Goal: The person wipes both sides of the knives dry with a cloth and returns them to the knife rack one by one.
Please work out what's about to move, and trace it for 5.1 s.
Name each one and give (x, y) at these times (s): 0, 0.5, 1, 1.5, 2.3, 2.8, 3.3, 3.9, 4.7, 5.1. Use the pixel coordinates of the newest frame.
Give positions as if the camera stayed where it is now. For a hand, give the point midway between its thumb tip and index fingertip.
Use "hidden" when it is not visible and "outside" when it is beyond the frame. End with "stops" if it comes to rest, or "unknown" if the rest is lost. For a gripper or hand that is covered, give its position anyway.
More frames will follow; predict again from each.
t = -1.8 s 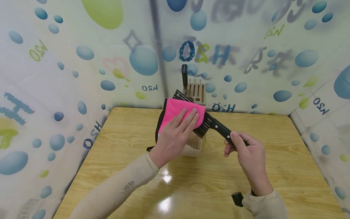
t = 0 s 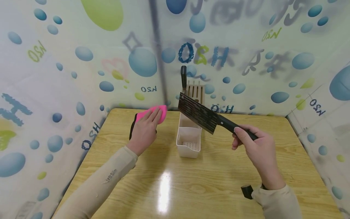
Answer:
black-handled cleaver: (211, 120) (214, 114) (220, 108) (227, 98) (230, 93) (230, 92) (228, 93) (223, 89) (217, 86) (214, 84)
pink cloth with black trim: (148, 119) (147, 128) (149, 133) (152, 137) stops
left hand: (154, 117) (155, 126) (156, 130) (159, 131) (174, 123) (177, 125) stops
right hand: (231, 129) (236, 124) (242, 116) (247, 103) (249, 93) (248, 90) (243, 89) (236, 82) (232, 73) (225, 70)

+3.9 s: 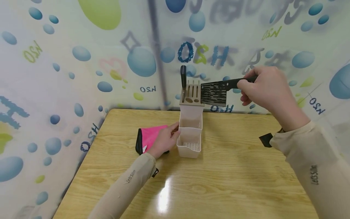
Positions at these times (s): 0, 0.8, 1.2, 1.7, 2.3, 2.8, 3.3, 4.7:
black-handled cleaver: (224, 89) (218, 86) (215, 84) (211, 83) (207, 81) (204, 82) (203, 84) (203, 91)
right hand: (238, 82) (233, 72) (226, 70) (217, 68) (206, 64) (201, 67) (200, 73) (199, 82)

